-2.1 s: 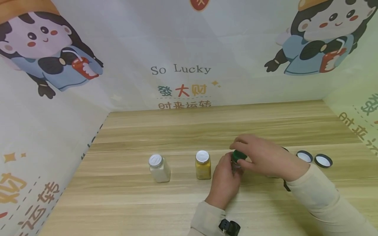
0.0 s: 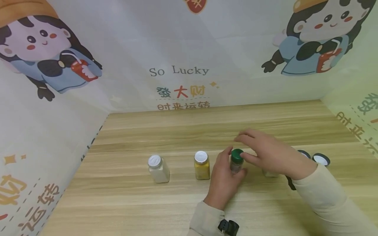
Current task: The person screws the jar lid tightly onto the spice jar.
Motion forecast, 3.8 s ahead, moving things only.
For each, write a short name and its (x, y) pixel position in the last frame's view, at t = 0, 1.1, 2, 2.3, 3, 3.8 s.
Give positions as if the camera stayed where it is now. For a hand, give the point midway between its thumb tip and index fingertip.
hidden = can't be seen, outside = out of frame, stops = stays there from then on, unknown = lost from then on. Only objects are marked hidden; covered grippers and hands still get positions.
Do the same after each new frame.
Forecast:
black jar lid with white liner: (321, 159) (321, 159) (321, 157) (322, 154) (290, 139) (224, 150)
left hand: (231, 154) (195, 155) (199, 158) stops
right hand: (230, 146) (300, 142) (306, 155) (304, 152) (273, 139) (216, 149)

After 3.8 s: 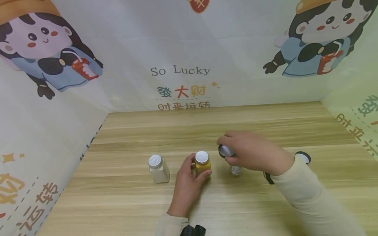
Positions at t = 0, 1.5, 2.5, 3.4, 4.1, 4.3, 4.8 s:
black jar lid with white liner: (226, 151) (211, 152) (203, 153) (200, 158) stops
right hand: (217, 150) (204, 152) (195, 151) (194, 158) stops

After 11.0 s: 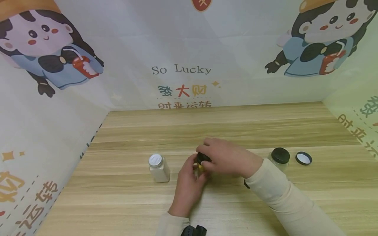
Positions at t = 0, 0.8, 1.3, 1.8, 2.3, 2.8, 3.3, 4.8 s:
left hand: (200, 159) (199, 158) (199, 159) (199, 159) (199, 159) (199, 159) (197, 156) (158, 161)
right hand: (197, 157) (196, 157) (196, 158) (196, 158) (196, 158) (196, 158) (199, 149) (282, 151)

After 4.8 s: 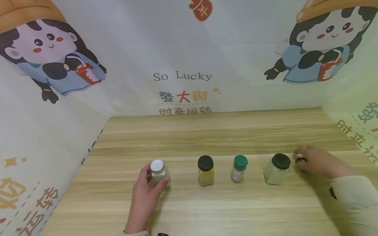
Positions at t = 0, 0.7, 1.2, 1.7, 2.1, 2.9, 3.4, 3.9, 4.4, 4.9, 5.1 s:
black jar lid with white liner: (301, 161) (302, 153) (281, 136) (227, 143) (191, 159) (169, 167) (165, 162) (158, 167) stops
right hand: (282, 156) (286, 153) (264, 136) (216, 143) (187, 158) (165, 166) (162, 159) (160, 166) (156, 166) stops

